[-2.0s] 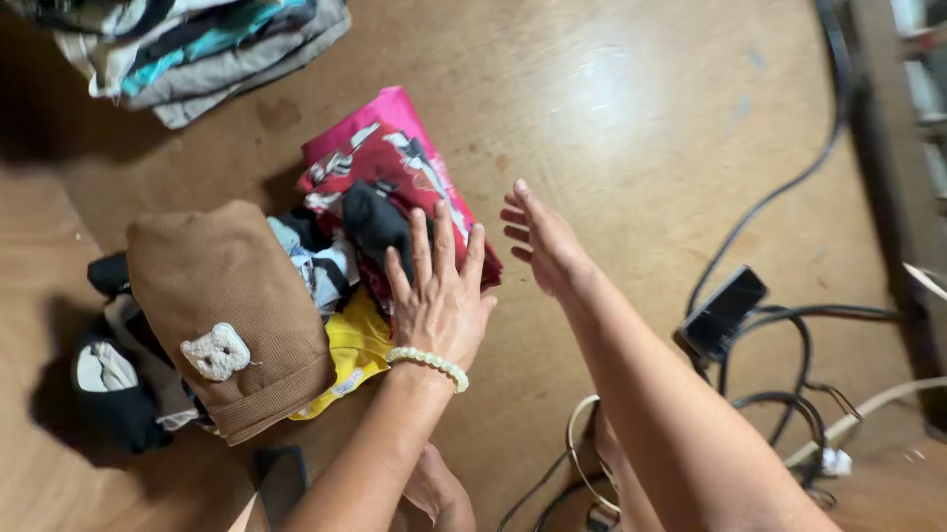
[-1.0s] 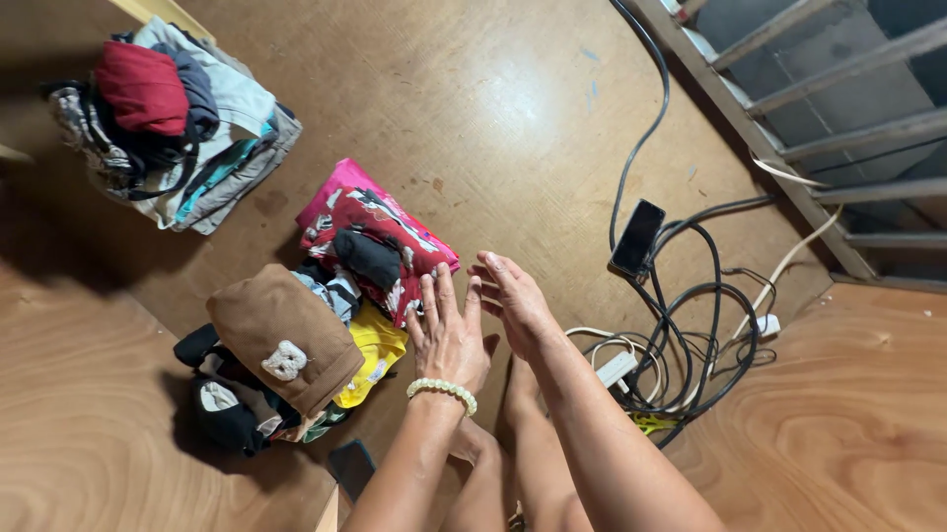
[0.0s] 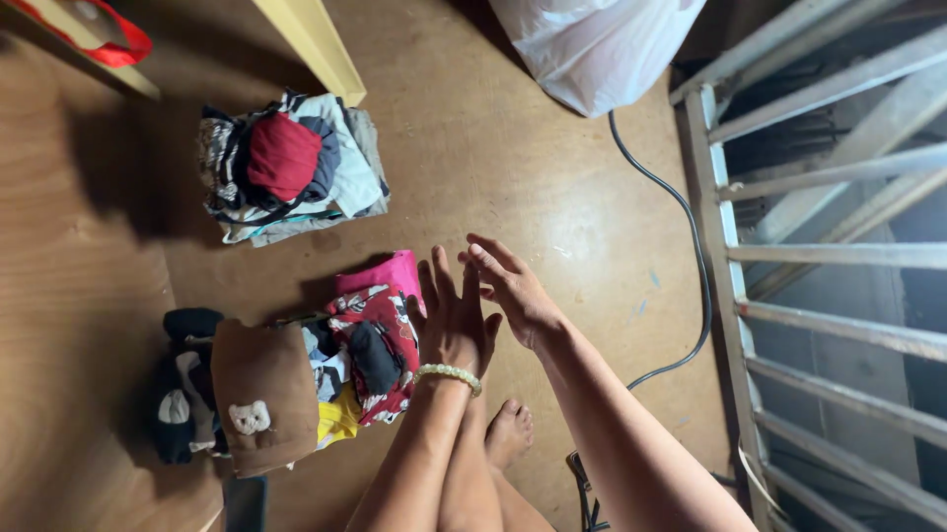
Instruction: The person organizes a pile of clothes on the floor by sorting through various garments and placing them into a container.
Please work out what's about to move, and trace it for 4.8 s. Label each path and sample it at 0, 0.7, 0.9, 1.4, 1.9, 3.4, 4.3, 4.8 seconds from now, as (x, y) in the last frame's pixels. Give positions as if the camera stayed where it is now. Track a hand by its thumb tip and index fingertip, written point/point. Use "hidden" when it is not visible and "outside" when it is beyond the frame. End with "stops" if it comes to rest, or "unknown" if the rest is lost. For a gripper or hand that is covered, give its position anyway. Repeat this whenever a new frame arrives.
gray floral bra: (219, 160) (219, 160) (219, 160) (219, 160) (219, 160) (232, 126) (150, 109) (154, 123)
left hand: (497, 320)/(469, 256) (354, 174)/(292, 120) (327, 154)/(262, 105) (320, 140)/(255, 101) (322, 122)/(249, 80) (230, 158)/(221, 158) (134, 150)/(140, 145) (137, 163)/(130, 157)
right hand: (478, 249)/(469, 238) (330, 133)/(339, 120) (308, 114)/(320, 107) (316, 100)/(328, 99) (322, 68)/(324, 73) (336, 185)/(282, 137) (334, 194)/(287, 147) (336, 190)/(288, 143)

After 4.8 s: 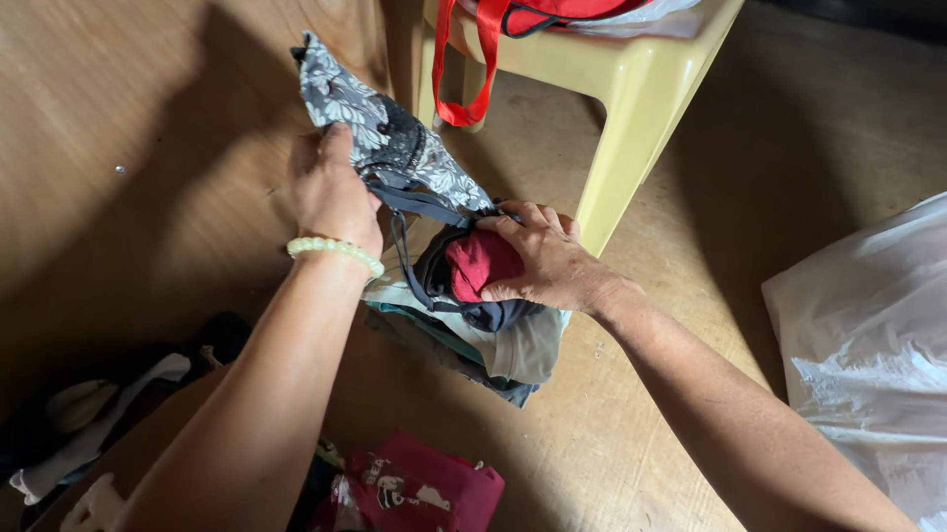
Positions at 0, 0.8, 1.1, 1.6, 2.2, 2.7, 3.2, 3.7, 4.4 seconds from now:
gray floral bra: (385, 136) (390, 113) (281, 98) (371, 106) (457, 121) (500, 116) (406, 144) (350, 158) (424, 217)
red rolled garment: (481, 265) (516, 209) (499, 228) (466, 272) (466, 272) (466, 272) (466, 272) (466, 272) (505, 244)
charcoal rolled garment: (435, 262) (435, 262) (435, 262) (435, 262) (435, 262) (435, 262) (435, 262) (445, 257) (511, 154)
left hand: (339, 126)/(339, 121) (308, 76)/(316, 67) (125, 10)/(144, 14) (247, 24)/(270, 16) (400, 142)/(412, 101) (449, 135)/(416, 90) (392, 134)/(365, 120) (334, 146)/(297, 125) (417, 211)/(403, 162)
right hand: (485, 307)/(479, 227) (523, 253)/(501, 193) (516, 271)/(480, 220) (401, 297)/(398, 188) (515, 157)/(471, 177) (604, 87)/(539, 79) (471, 173)/(447, 157) (449, 298)/(437, 243) (532, 148)/(532, 130)

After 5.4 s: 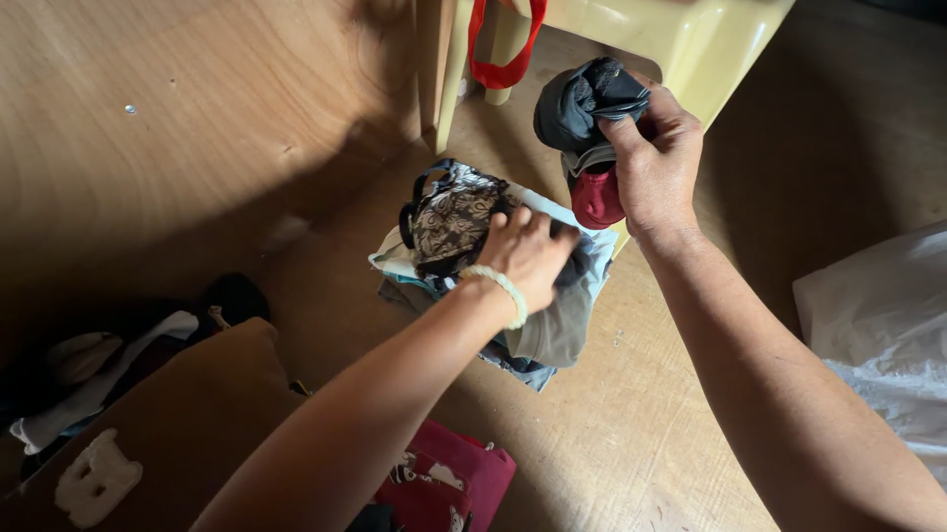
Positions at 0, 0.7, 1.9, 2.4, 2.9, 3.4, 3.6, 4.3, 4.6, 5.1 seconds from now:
red rolled garment: (596, 198) (623, 184) (558, 246) (567, 240) (572, 240) (549, 208) (543, 204) (575, 196) (618, 161) (713, 286)
charcoal rolled garment: (587, 106) (619, 88) (529, 256) (529, 256) (529, 256) (529, 256) (529, 256) (537, 235) (516, 161) (673, 278)
slate blue rolled garment: (564, 259) (506, 141) (496, 192) (497, 182) (497, 182) (497, 182) (498, 181) (499, 177) (499, 215) (640, 319)
left hand: (542, 286)/(569, 236) (497, 132)/(482, 96) (517, 256)/(495, 174) (536, 287)/(497, 185) (579, 289)/(530, 205) (542, 212)/(509, 188) (533, 206)/(521, 192) (542, 259)/(519, 190) (501, 168)/(479, 131) (668, 294)/(633, 259)
right hand: (605, 106)/(607, 79) (633, 90)/(639, 59) (552, 317)/(527, 202) (545, 270)/(557, 189) (555, 227)/(574, 210) (572, 173)/(568, 173) (561, 199)/(547, 212) (587, 178)/(549, 200) (633, 150)/(593, 153) (712, 259)/(671, 259)

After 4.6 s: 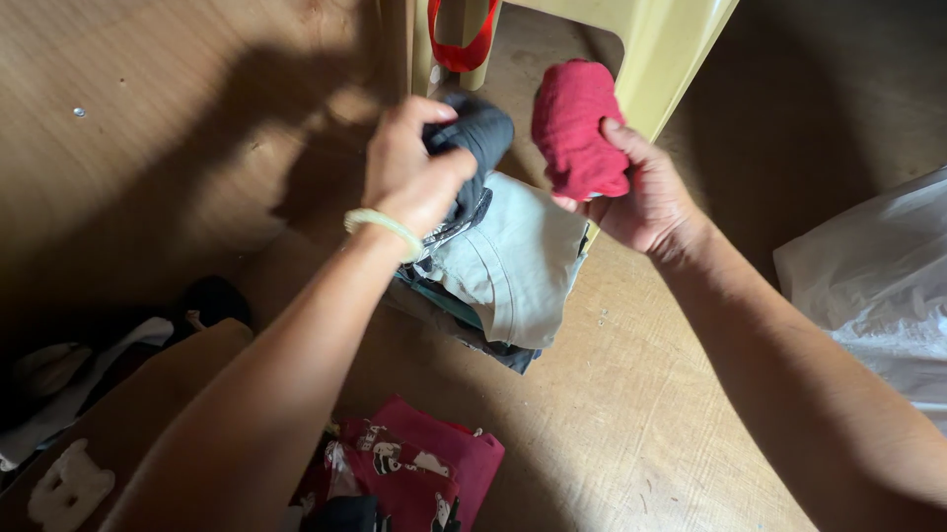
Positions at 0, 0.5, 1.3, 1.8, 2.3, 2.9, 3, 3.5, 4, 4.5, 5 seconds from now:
gray floral bra: (402, 200) (402, 200) (402, 200) (435, 173) (673, 347) (635, 396) stops
red rolled garment: (579, 130) (691, 260) (678, 363) stops
charcoal rolled garment: (473, 136) (647, 253) (625, 450) stops
slate blue rolled garment: (466, 197) (616, 297) (583, 342) stops
pale mint folded T-shirt: (506, 266) (506, 266) (506, 266) (506, 266) (506, 266) (485, 239) (480, 238) (453, 199) (464, 219) (452, 208) (450, 219)
black T-shirt with red stripe: hidden hidden hidden hidden hidden hidden hidden (526, 250) (528, 254) (524, 251) (506, 237)
left hand: (471, 148)/(445, 109) (647, 270)/(611, 236) (600, 257)/(602, 245) (440, 203)/(426, 170) (645, 366)/(641, 351) (550, 248)/(532, 216) (560, 254)/(515, 190) (427, 148)/(429, 133) (450, 161)/(458, 144) (429, 154)/(439, 141) (528, 246)/(464, 161)
right hand: (606, 122)/(568, 128) (693, 233)/(653, 235) (611, 262)/(586, 245) (579, 217)/(579, 209) (638, 159)/(630, 153) (560, 218)/(574, 202) (559, 201)/(570, 196) (558, 203)/(569, 193) (564, 224)/(580, 217) (567, 217)/(571, 223) (538, 142)/(514, 170)

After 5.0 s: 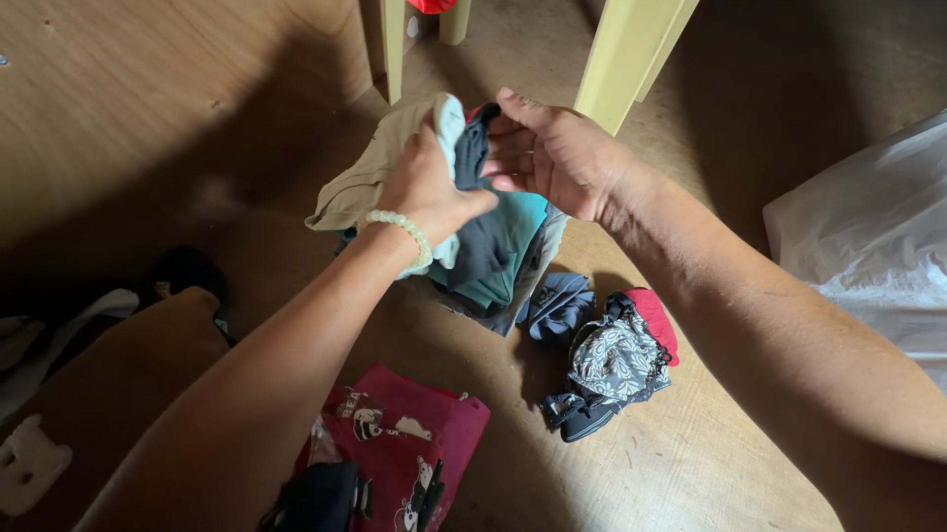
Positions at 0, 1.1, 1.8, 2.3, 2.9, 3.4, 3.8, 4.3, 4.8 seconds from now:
pale mint folded T-shirt: (397, 166) (382, 162) (395, 163) (412, 176) (399, 165) (395, 166) (388, 167) (372, 161) (384, 164)
black T-shirt with red stripe: (476, 199) (431, 169) (496, 211) (503, 213) (496, 211) (498, 212) (486, 194) (429, 167) (438, 174)
turquoise folded shirt: (511, 244) (487, 232) (456, 285) (456, 285) (456, 285) (456, 285) (456, 285) (485, 231) (493, 230)
left hand: (501, 209)/(431, 120) (431, 151)/(418, 103) (371, 98)/(386, 106) (406, 110)/(415, 118) (389, 100)/(400, 108) (384, 99)/(394, 112) (507, 204)/(439, 116) (421, 161)/(396, 94) (430, 168)/(405, 106)
right hand: (506, 93)/(483, 127) (530, 186)/(537, 192) (570, 129)/(520, 165) (525, 149)/(525, 165) (531, 153)/(528, 161) (532, 156)/(531, 169) (505, 102)/(483, 123) (533, 187)/(542, 184) (525, 190)/(536, 193)

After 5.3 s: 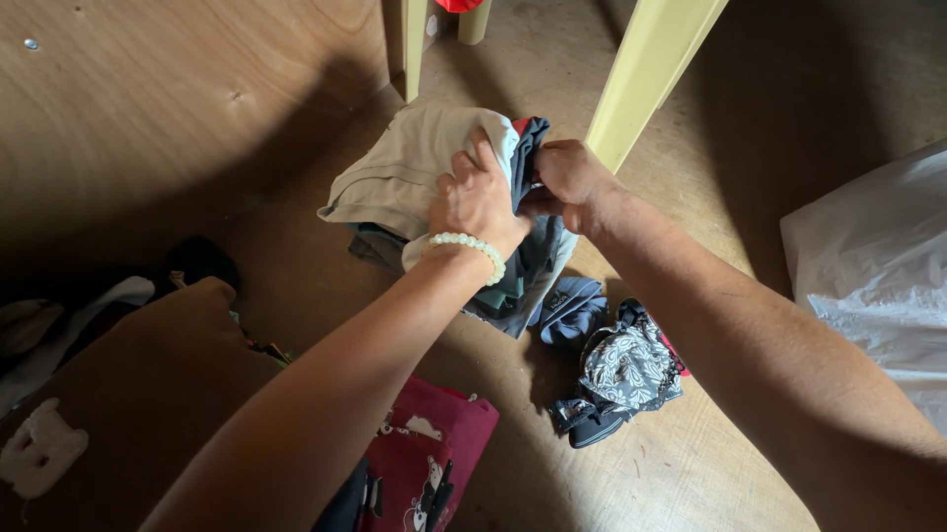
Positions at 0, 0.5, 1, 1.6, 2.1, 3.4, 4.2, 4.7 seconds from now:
pale mint folded T-shirt: (419, 170) (381, 102) (410, 105) (409, 167) (399, 97) (406, 115) (389, 114) (395, 112)
black T-shirt with red stripe: (525, 160) (422, 149) (445, 157) (518, 148) (433, 133) (438, 148) (423, 139) (428, 141)
turquoise folded shirt: (506, 278) (471, 201) (483, 209) (489, 272) (454, 162) (459, 154) (449, 148) (451, 146)
dark gray folded garment: (537, 262) (537, 262) (523, 239) (502, 244) (480, 214) (499, 218) (493, 214) (505, 211)
light gray folded garment: (540, 273) (540, 273) (540, 273) (540, 273) (540, 273) (521, 252) (518, 245) (519, 241)
left hand: (526, 220)/(472, 129) (433, 162)/(422, 88) (451, 170)/(429, 90) (491, 202)/(468, 132) (443, 173)/(409, 103) (447, 189)/(418, 115) (437, 180)/(411, 96) (440, 178)/(416, 92)
right hand: (536, 160)/(520, 166) (552, 206)/(568, 193) (539, 179)/(536, 188) (525, 169)/(516, 173) (568, 207)/(578, 215) (558, 199)/(539, 231) (558, 185)/(541, 216) (552, 171)/(524, 204)

